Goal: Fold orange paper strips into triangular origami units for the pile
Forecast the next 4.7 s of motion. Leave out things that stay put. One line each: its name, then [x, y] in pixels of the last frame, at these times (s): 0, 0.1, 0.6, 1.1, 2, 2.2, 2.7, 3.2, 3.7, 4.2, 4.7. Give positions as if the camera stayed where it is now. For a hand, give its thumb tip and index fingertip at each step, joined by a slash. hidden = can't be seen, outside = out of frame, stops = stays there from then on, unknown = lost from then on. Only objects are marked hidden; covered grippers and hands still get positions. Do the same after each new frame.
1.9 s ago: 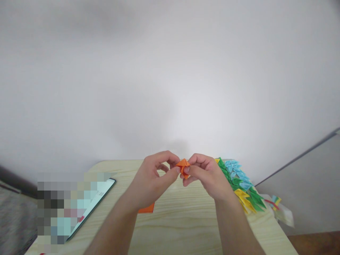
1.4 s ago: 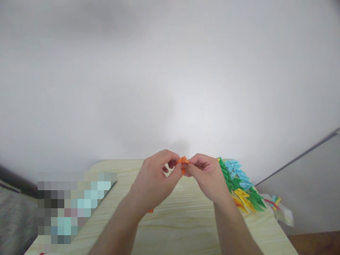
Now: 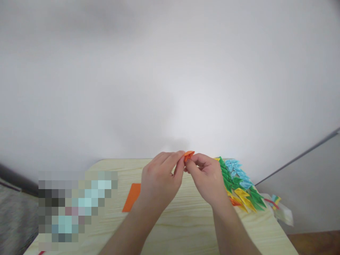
folded orange origami unit: [188, 156] [188, 157] [188, 157] [185, 157] [181, 160] [184, 160] [186, 161] [189, 165] [182, 163] [181, 159] [184, 159]
left hand: [181, 160]/[187, 154] [181, 160]/[189, 154] [179, 157]/[185, 155] [184, 162]/[187, 151] [182, 162]/[181, 159] [182, 161]/[183, 159] [182, 160]/[181, 162] [183, 164]/[184, 166] [179, 159]/[178, 159] [175, 159]/[177, 157] [174, 157]/[174, 159]
right hand: [186, 160]/[185, 168] [187, 160]/[186, 168] [186, 160]/[183, 157] [190, 157]/[187, 155] [190, 160]/[186, 157] [190, 161]/[185, 158] [191, 161]/[187, 161] [189, 164]/[187, 166] [189, 160]/[186, 155] [188, 157]/[185, 157] [185, 162]/[183, 154]

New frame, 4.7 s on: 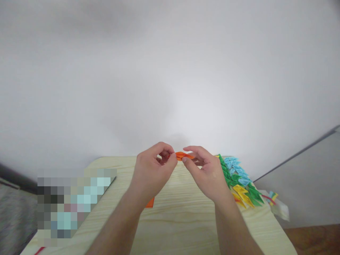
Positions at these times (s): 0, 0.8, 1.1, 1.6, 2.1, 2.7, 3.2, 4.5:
folded orange origami unit: [183, 156] [194, 202] [199, 226] [259, 208] [253, 203] [254, 202] [251, 206] [251, 206]
left hand: [174, 155]/[174, 156] [184, 196]/[184, 200] [191, 222]/[192, 227] [161, 208]/[159, 199] [153, 206]/[148, 193] [153, 207]/[150, 198] [160, 202]/[150, 197] [151, 203]/[147, 197]
right hand: [185, 159]/[182, 151] [192, 204]/[188, 205] [199, 228]/[194, 228] [256, 205]/[257, 199] [250, 202]/[252, 197] [251, 197]/[254, 195] [194, 217]/[196, 213] [189, 223]/[187, 222]

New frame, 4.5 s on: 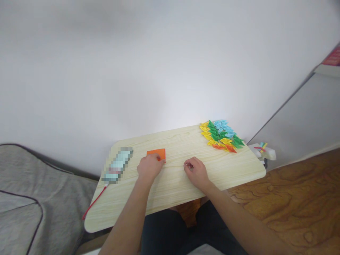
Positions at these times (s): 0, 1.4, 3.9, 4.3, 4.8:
left hand: [160, 161]/[156, 159] [161, 161]/[158, 159] [159, 159]/[157, 157] [151, 161]/[149, 160] [156, 156]/[158, 157]
right hand: [186, 165]/[185, 165] [160, 160]/[162, 158] [161, 161]/[163, 160] [161, 158]/[163, 157] [165, 154]/[164, 149]

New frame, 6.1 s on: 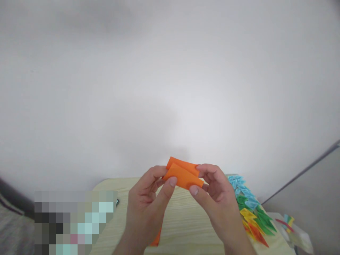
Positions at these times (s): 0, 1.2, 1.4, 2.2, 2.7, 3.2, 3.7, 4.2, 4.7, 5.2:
orange paper sheet: [183, 174] [185, 187] [185, 188] [186, 192] [188, 191] [185, 194] [185, 189] [183, 186] [185, 184] [186, 180]
left hand: [176, 179]/[176, 175] [176, 180]/[176, 174] [176, 179]/[176, 175] [177, 180]/[177, 179] [179, 183]/[179, 185] [180, 186]/[180, 193] [179, 181]/[178, 189] [179, 181]/[178, 188] [180, 179]/[179, 189] [181, 180]/[181, 190]
right hand: [192, 187]/[197, 170] [189, 181]/[187, 186] [188, 181]/[187, 187] [187, 184]/[186, 184] [189, 181]/[187, 181] [188, 182]/[185, 183] [188, 179]/[187, 181] [188, 176]/[186, 178] [190, 172]/[190, 174] [194, 170]/[193, 170]

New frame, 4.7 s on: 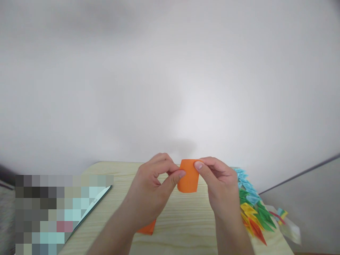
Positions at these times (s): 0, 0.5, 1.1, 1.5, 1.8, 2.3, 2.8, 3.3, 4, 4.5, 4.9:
orange paper sheet: [189, 176] [191, 171] [195, 167] [192, 162] [192, 161] [191, 159] [189, 163] [192, 166] [193, 166] [192, 175] [189, 180]
left hand: [184, 170]/[182, 181] [185, 172]/[184, 183] [182, 173]/[182, 182] [181, 168]/[179, 178] [181, 167]/[178, 177] [180, 167]/[178, 175] [176, 164]/[177, 161] [177, 173]/[182, 168] [180, 175]/[179, 168] [179, 178]/[182, 171] [179, 178]/[184, 173]
right hand: [197, 162]/[196, 165] [202, 160]/[201, 161] [206, 157]/[204, 157] [197, 160]/[195, 160] [196, 162]/[194, 165] [196, 162]/[194, 162] [195, 169]/[192, 168] [197, 177]/[198, 167] [198, 171]/[202, 172] [192, 173]/[192, 173] [192, 175]/[190, 173]

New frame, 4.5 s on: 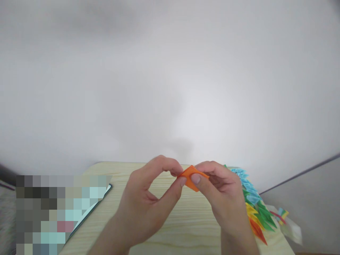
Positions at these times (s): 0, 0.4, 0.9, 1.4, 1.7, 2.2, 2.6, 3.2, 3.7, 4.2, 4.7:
left hand: [179, 180]/[182, 174] [179, 181]/[184, 175] [183, 180]/[185, 181] [184, 179]/[186, 181] [183, 179]/[184, 183] [180, 177]/[183, 181] [177, 175]/[180, 177] [181, 175]/[182, 181] [185, 178]/[187, 185] [185, 176]/[185, 187] [182, 181]/[180, 191]
right hand: [193, 176]/[192, 175] [192, 177]/[191, 175] [196, 175]/[194, 173] [196, 174]/[195, 173] [197, 173]/[196, 171] [199, 172]/[199, 170] [198, 172]/[197, 170] [196, 172]/[196, 173] [198, 169]/[198, 172] [200, 167]/[200, 168] [191, 172]/[190, 175]

